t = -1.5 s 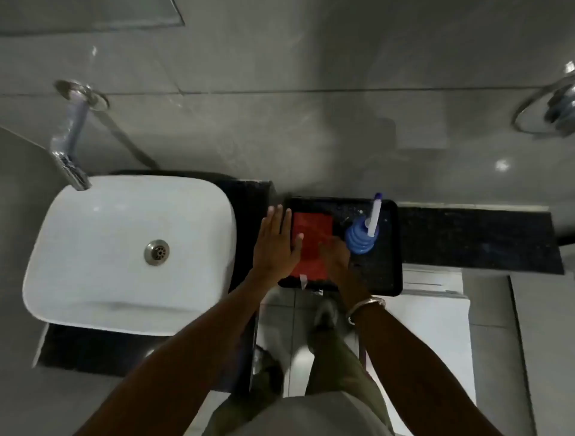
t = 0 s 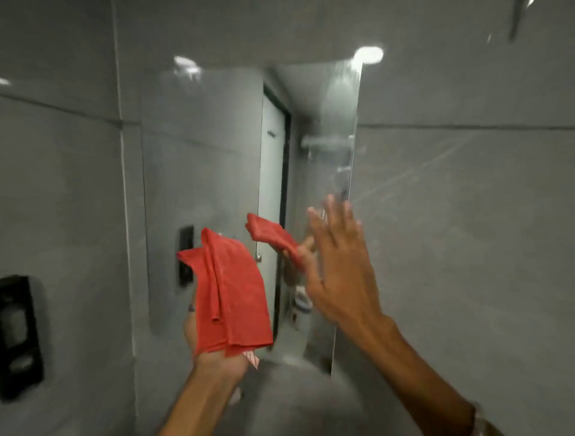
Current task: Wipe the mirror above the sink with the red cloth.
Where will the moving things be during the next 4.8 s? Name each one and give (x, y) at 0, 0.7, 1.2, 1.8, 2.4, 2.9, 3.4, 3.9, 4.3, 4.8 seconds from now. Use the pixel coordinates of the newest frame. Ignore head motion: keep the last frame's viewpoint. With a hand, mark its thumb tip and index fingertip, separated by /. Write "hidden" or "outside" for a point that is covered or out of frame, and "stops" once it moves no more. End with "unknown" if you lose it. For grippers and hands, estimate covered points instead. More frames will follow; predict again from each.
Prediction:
red cloth: hidden (285, 68) (328, 96) (321, 242) (309, 358) (329, 151) (292, 81) (164, 96) (187, 181) (160, 274)
right hand: (301, 246)/(313, 204) (376, 146)/(397, 106) (380, 151)/(400, 113) (373, 237)/(391, 203) (368, 261)/(388, 224) (378, 184)/(396, 144) (346, 165)/(370, 128) (335, 179)/(362, 142) (333, 186)/(363, 146) (335, 288)/(358, 252)

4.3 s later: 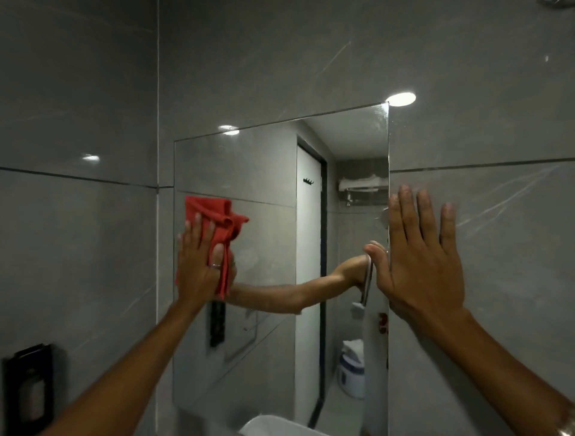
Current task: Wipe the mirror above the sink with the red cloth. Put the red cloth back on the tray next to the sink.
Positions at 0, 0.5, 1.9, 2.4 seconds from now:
red cloth: (211, 241) (184, 340) outside outside
left hand: (216, 243)/(203, 217) (191, 343)/(171, 327) outside outside
right hand: (368, 243)/(400, 194) (383, 372)/(410, 324) outside outside

